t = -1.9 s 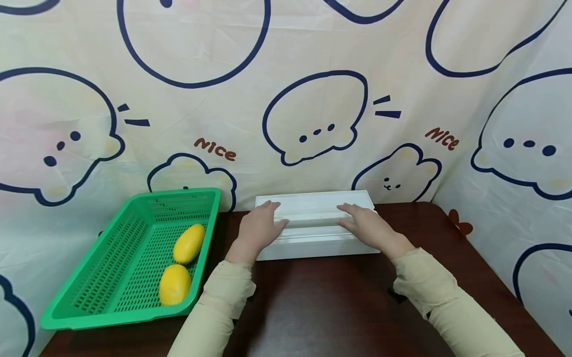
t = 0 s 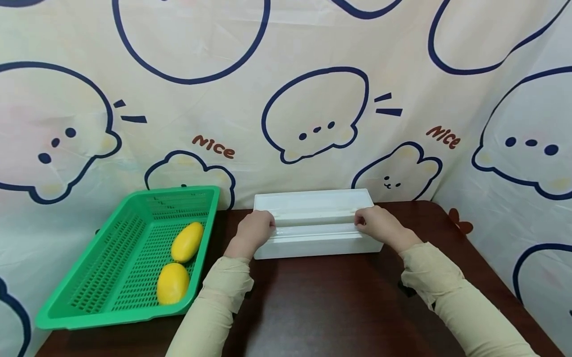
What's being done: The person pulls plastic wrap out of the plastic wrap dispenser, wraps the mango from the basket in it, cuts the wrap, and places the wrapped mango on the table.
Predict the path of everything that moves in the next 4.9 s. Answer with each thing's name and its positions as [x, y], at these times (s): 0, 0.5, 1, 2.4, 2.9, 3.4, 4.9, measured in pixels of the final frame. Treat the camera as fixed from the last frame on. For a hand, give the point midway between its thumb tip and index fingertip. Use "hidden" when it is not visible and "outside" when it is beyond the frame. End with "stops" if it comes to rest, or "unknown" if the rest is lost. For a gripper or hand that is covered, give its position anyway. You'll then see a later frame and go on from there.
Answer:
clear plastic wrap sheet: [315, 227] [315, 226] [315, 225] [315, 225] [315, 223] [316, 219] [318, 213]
left hand: [268, 230] [268, 229] [263, 224] [259, 227] [259, 222] [259, 215] [257, 201]
right hand: [352, 227] [353, 223] [357, 220] [360, 220] [362, 217] [365, 212] [377, 199]

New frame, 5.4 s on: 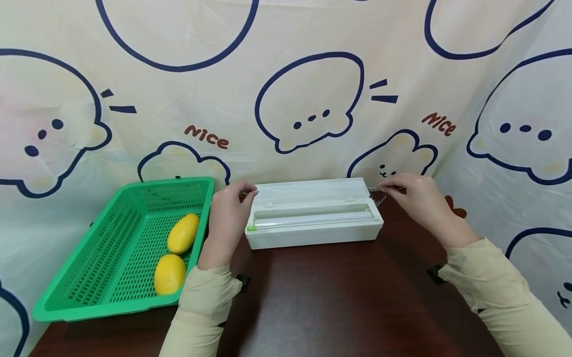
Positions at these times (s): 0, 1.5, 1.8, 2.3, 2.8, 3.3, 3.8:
clear plastic wrap sheet: [315, 203] [322, 251] [319, 260] stops
left hand: [251, 191] [256, 277] [257, 291] [255, 295] [257, 301] stops
right hand: [376, 188] [387, 268] [378, 281] [372, 281] [371, 283] [375, 286] [365, 281]

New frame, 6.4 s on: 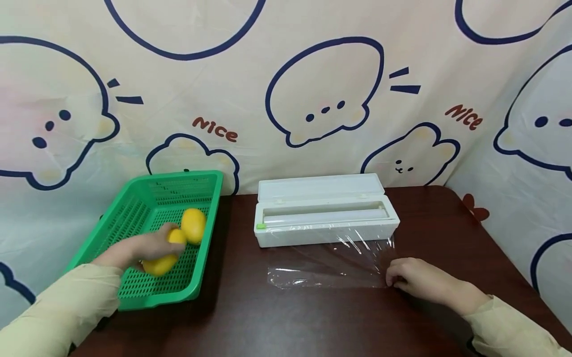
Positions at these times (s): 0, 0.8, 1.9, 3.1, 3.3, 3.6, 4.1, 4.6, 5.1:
yellow mango: hidden [275, 223] [340, 264] [338, 261] stops
clear plastic wrap sheet: [329, 262] [331, 262] [366, 261] [365, 260] [365, 259] [364, 255] [352, 252] [340, 253] [335, 252]
right hand: [386, 288] [386, 288] [384, 289] [385, 276] [381, 272] [380, 260] [360, 252] [339, 250] [335, 253]

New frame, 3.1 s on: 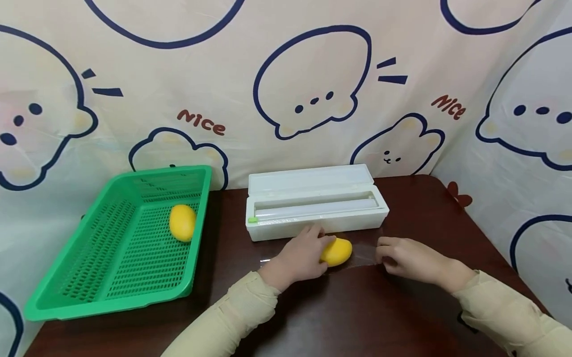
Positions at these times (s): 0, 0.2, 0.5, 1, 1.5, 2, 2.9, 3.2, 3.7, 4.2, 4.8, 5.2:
clear plastic wrap sheet: [357, 250] [356, 249] [356, 245] [344, 243] [332, 244] [327, 244] [303, 252] [300, 255] [300, 254] [300, 255] [300, 254] [304, 250]
left hand: [326, 251] [324, 249] [325, 250] [325, 249] [324, 250] [323, 247] [291, 249] [259, 256] [258, 260] [261, 268] [263, 256] [277, 256]
right hand: [376, 264] [372, 261] [371, 250] [352, 242] [331, 242] [328, 245] [323, 256] stops

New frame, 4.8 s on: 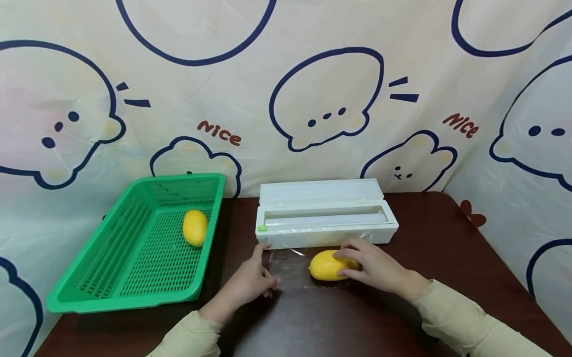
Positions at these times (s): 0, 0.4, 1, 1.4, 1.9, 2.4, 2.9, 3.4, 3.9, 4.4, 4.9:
clear plastic wrap sheet: [307, 264] [312, 260] [327, 254] [330, 253] [332, 253] stops
left hand: [271, 264] [285, 264] [314, 265] [326, 256] [328, 251] [326, 260] [329, 262] [316, 265] [322, 268] [320, 271] [321, 264]

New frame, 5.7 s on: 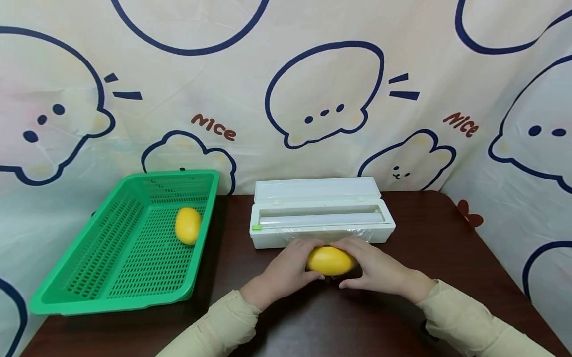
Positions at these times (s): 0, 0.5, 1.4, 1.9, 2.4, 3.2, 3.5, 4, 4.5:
left hand: [318, 260] [317, 261] [314, 257] [313, 256] [312, 257] [324, 280] [322, 265] [320, 257] [315, 255]
right hand: [329, 264] [329, 260] [326, 257] [326, 257] [326, 257] [328, 254] [328, 252] [327, 248] [330, 262]

